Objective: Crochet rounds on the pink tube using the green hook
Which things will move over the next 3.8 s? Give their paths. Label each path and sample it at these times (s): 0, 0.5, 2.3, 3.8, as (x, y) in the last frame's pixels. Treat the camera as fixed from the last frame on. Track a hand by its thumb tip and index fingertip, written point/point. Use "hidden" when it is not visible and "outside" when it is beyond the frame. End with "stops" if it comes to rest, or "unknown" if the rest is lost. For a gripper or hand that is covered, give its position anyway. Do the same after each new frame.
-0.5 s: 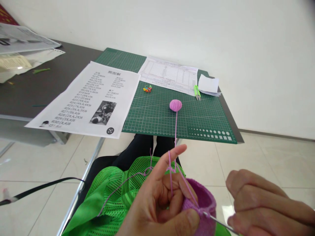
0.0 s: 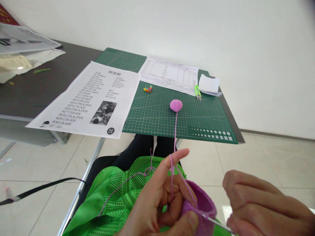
pink crocheted tube: (200, 210) (205, 208) (196, 209) (196, 205)
green-handled crochet hook: hidden (234, 229) (233, 220) (223, 212)
left hand: (203, 214)/(189, 152) (211, 218)/(195, 155) (198, 199)/(187, 151) (204, 207)/(186, 139)

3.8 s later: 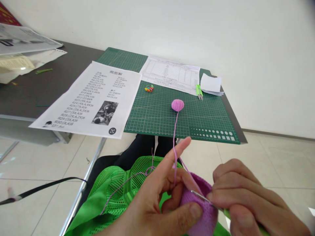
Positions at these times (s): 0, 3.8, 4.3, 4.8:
pink crocheted tube: (200, 206) (203, 213) (198, 200) (194, 198)
green-handled crochet hook: (227, 214) (230, 225) (223, 211) (215, 204)
left hand: (208, 208)/(189, 139) (206, 215)/(198, 152) (196, 187)/(183, 142) (195, 183)/(176, 141)
right hand: (228, 198)/(213, 211) (232, 222)/(215, 212) (213, 191)/(214, 218) (215, 187)/(207, 207)

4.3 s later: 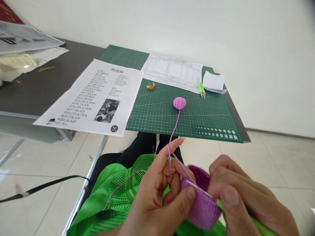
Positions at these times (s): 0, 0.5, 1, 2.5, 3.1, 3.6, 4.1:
pink crocheted tube: (201, 197) (197, 195) (196, 186) (203, 205) (197, 197) (197, 199) (194, 194)
green-handled crochet hook: (226, 208) (218, 202) (222, 204) hidden (219, 210) (220, 206) (226, 204)
left hand: (198, 185)/(185, 140) (197, 181)/(178, 139) (200, 181)/(180, 137) (206, 206)/(203, 162) (207, 198)/(180, 133) (209, 202)/(172, 131) (199, 188)/(184, 135)
right hand: (216, 189)/(217, 215) (218, 185)/(210, 204) (201, 176)/(205, 203) unknown

